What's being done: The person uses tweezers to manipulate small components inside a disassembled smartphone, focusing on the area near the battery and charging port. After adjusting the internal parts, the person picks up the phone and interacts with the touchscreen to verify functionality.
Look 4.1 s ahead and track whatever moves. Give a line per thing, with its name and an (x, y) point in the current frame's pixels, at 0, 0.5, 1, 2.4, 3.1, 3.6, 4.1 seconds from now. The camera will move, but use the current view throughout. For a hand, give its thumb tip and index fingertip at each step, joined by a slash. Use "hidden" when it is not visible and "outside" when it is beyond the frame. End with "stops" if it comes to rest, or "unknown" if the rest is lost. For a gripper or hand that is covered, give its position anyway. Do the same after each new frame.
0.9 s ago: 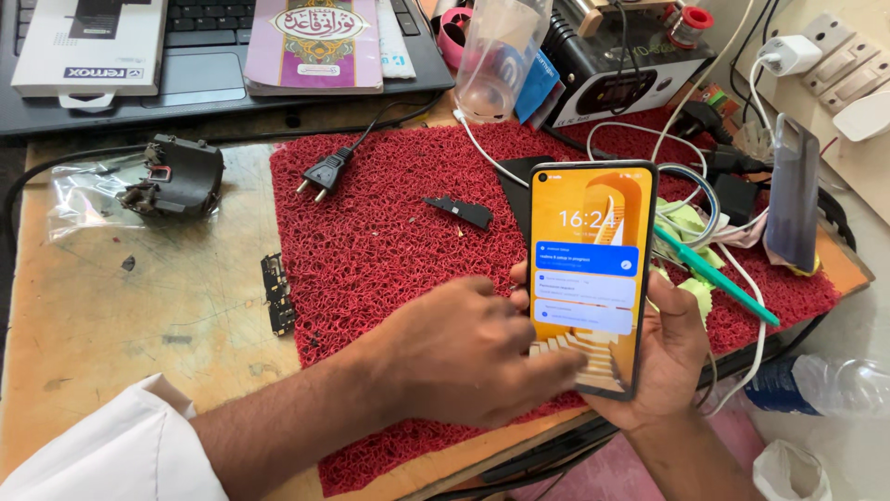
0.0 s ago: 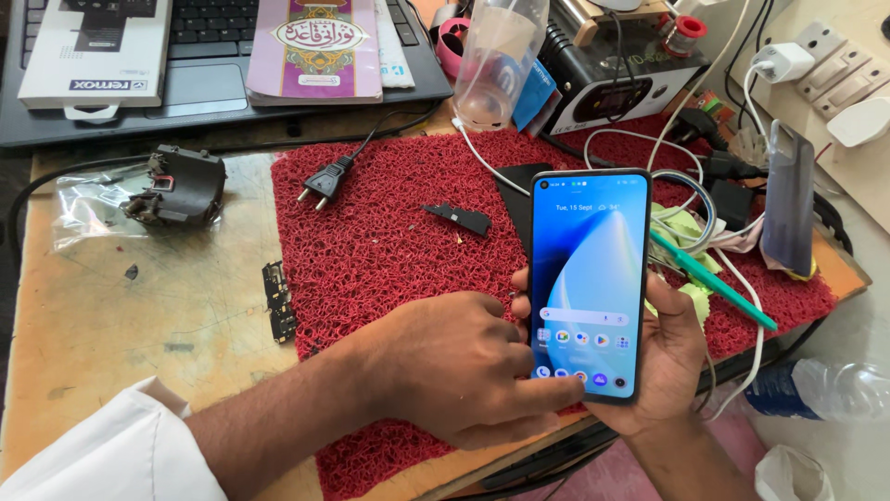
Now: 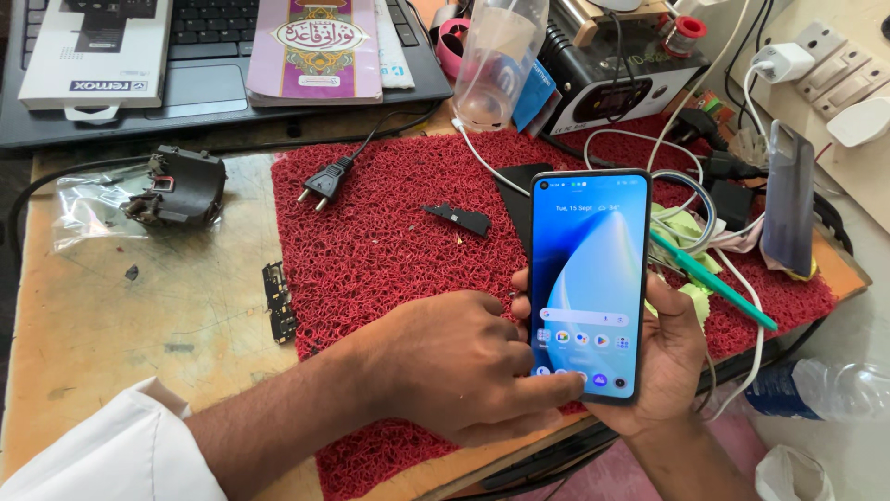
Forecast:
black smartphone with back cover removed: (588, 285) (583, 284) (584, 285) (568, 297) (490, 356) (517, 329) (506, 327)
left hand: (546, 419)/(570, 380) (526, 283)/(491, 293) (557, 405)/(557, 363) (474, 211)/(476, 185) (515, 275)/(508, 264) (533, 380)/(528, 276) (518, 378)/(508, 258)
right hand: (663, 273)/(546, 260) (659, 275)/(593, 267) (660, 274)/(552, 256) (627, 273)/(529, 275) (486, 408)/(486, 305) (576, 290)/(578, 270) (594, 273)/(602, 261)

